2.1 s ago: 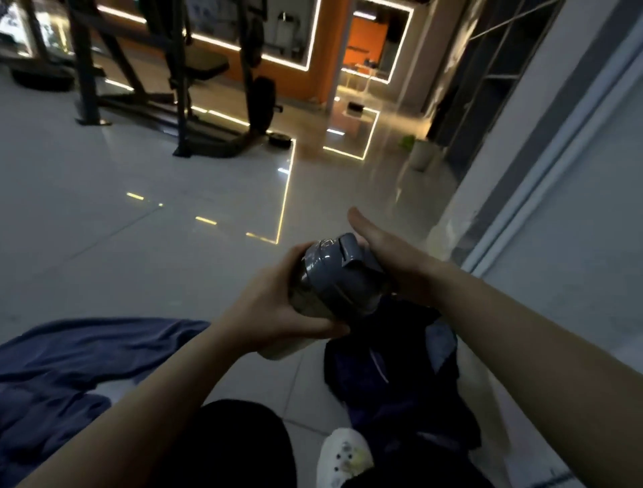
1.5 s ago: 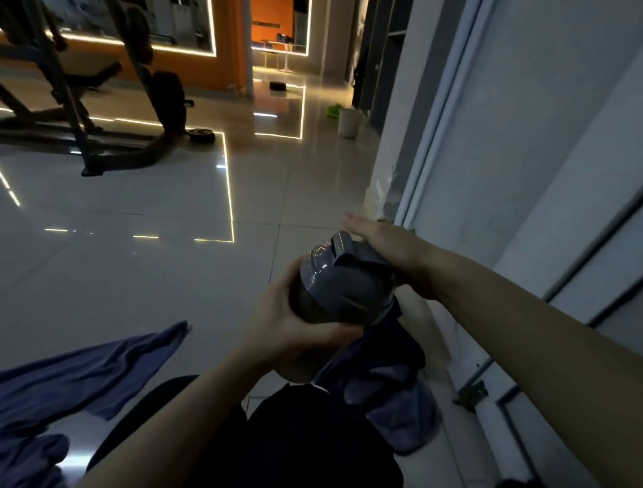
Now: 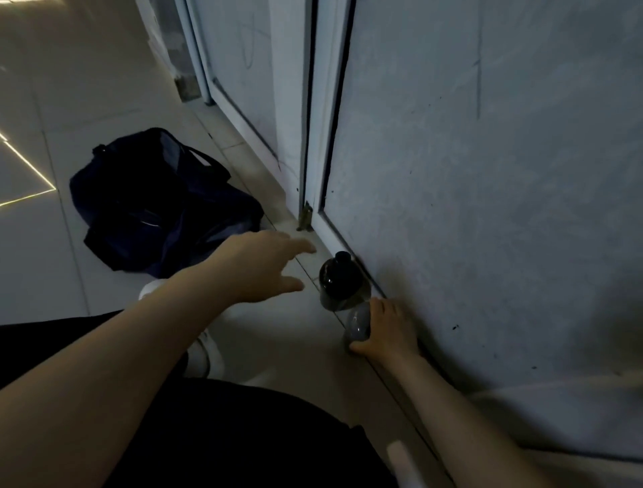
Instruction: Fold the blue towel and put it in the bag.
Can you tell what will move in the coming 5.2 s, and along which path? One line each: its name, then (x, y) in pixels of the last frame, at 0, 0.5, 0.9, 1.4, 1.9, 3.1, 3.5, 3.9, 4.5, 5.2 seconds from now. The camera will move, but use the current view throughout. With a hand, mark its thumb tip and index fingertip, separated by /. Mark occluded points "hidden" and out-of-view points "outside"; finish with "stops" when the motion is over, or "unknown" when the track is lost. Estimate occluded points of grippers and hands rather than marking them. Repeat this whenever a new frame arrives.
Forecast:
left hand: (309, 278)/(319, 239) (298, 291)/(306, 279) (257, 260)/(256, 268) outside outside outside outside unknown
right hand: (348, 343)/(370, 297) (342, 338)/(375, 286) (309, 271)/(328, 234) outside outside outside outside outside outside outside

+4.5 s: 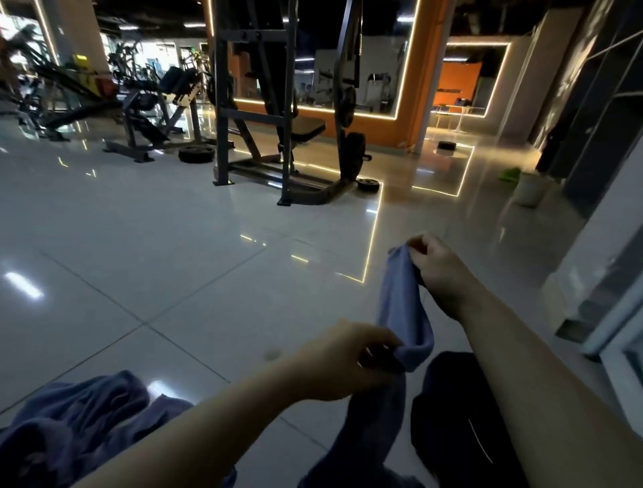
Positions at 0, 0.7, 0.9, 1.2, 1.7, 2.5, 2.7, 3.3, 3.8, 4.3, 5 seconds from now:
blue yoga fitness towel: (384, 387) (347, 384) (353, 384) (342, 373) (328, 363) (344, 358) (363, 313) (351, 334) (326, 359) (361, 365) (349, 325)
left hand: (393, 374)/(404, 354) (374, 299)/(361, 275) (364, 296)/(357, 277) (319, 277)/(322, 273) (262, 256)/(259, 255) (352, 261)/(346, 247) (364, 292)/(356, 273) (307, 303)/(306, 305) (357, 279)/(353, 278) (325, 285)/(329, 278) (282, 264)/(286, 263)
right hand: (402, 248)/(399, 251) (352, 242)/(351, 245) (356, 245)/(357, 250) (374, 260)/(379, 258) (429, 258)/(426, 265) (370, 222)/(360, 216) (414, 172)/(411, 168) (454, 236)/(452, 235) (354, 306)/(355, 287) (370, 257)/(369, 261) (427, 272)/(430, 279)

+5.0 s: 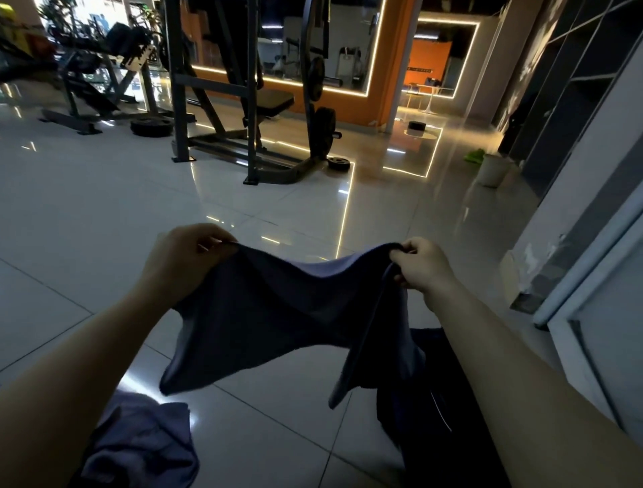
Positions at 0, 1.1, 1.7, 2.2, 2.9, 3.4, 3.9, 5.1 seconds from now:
blue yoga fitness towel: (311, 307) (297, 335) (270, 356) (320, 321) (396, 321) (350, 322) (337, 318) (292, 328)
left hand: (233, 245)/(237, 243) (274, 279)/(269, 272) (308, 244)/(314, 238) (281, 287)/(281, 277) (419, 400)/(430, 366) (258, 237)/(255, 235) (153, 58)/(126, 20) (235, 189)/(232, 186)
right hand: (390, 250)/(393, 257) (341, 231)/(337, 226) (310, 256)/(307, 221) (399, 192)/(399, 176) (427, 202)/(418, 205) (501, 203)/(489, 192) (641, 56)/(627, 28) (388, 215)/(379, 213)

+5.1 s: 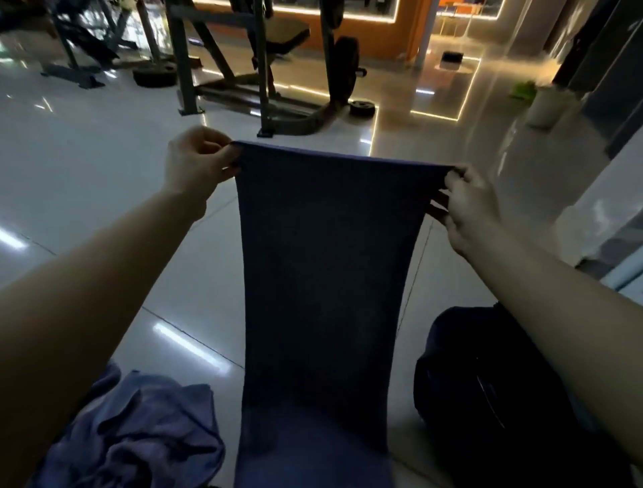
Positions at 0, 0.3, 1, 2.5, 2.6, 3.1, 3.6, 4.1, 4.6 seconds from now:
blue yoga fitness towel: (320, 327) (307, 349) (306, 389) (306, 367) (308, 371) (308, 378) (308, 377) (308, 376) (312, 385)
left hand: (237, 147)/(232, 144) (248, 242)/(243, 243) (237, 431)/(241, 429) (255, 411)/(249, 412) (250, 410)/(247, 408) (252, 426)/(254, 422) (250, 431)/(245, 434) (248, 429)/(238, 425) (257, 433)/(251, 434)
right hand: (447, 176)/(434, 173) (406, 260)/(398, 260) (369, 426)/(361, 422) (382, 410)/(382, 410) (379, 407)/(380, 408) (374, 413)/(375, 409) (377, 412)/(378, 411) (377, 407)/(379, 408) (384, 427)/(385, 428)

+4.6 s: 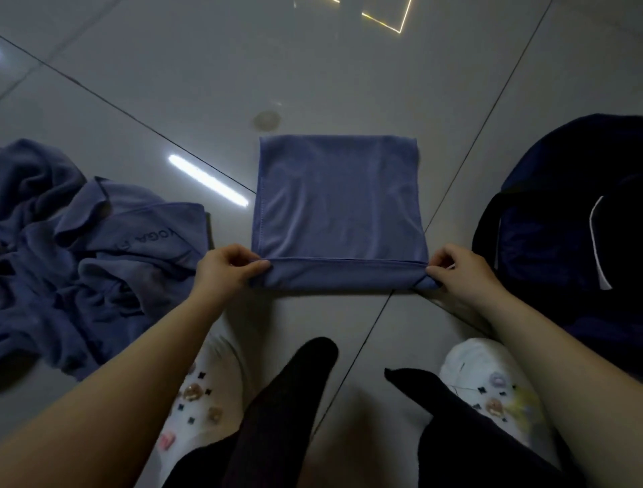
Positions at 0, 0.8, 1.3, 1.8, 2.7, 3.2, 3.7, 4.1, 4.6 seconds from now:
blue yoga fitness towel: (340, 214) (349, 218) (356, 209) (499, 133) hidden hidden outside outside (361, 271)
left hand: (267, 262)/(259, 263) (282, 249)/(271, 249) (272, 225)/(255, 219) unknown
right hand: (428, 270)/(432, 271) (444, 267)/(435, 266) (489, 211)/(484, 213) unknown

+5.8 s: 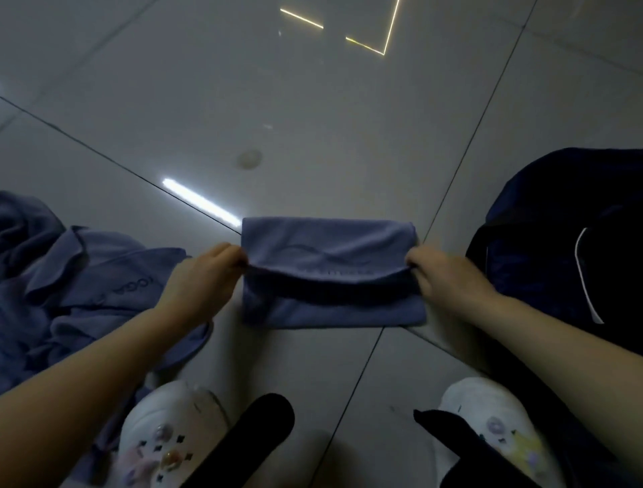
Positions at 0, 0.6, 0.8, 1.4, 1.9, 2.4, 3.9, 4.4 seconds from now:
blue yoga fitness towel: (332, 272) (331, 278) (333, 277) (333, 285) (333, 286) (346, 318) (330, 311) (329, 308)
left hand: (240, 269)/(243, 264) (252, 322)/(253, 316) (251, 318)/(251, 311) (257, 333)/(256, 327) (240, 337)/(245, 332) (219, 299)/(245, 255) (285, 310)/(269, 257) (251, 294)/(229, 267)
right hand: (410, 268)/(414, 270) (415, 326)/(420, 312) (434, 328)/(434, 317) (431, 331)/(428, 329) (432, 336)/(430, 340) (459, 252)/(448, 254) (355, 307)/(344, 264) (345, 323)/(321, 274)

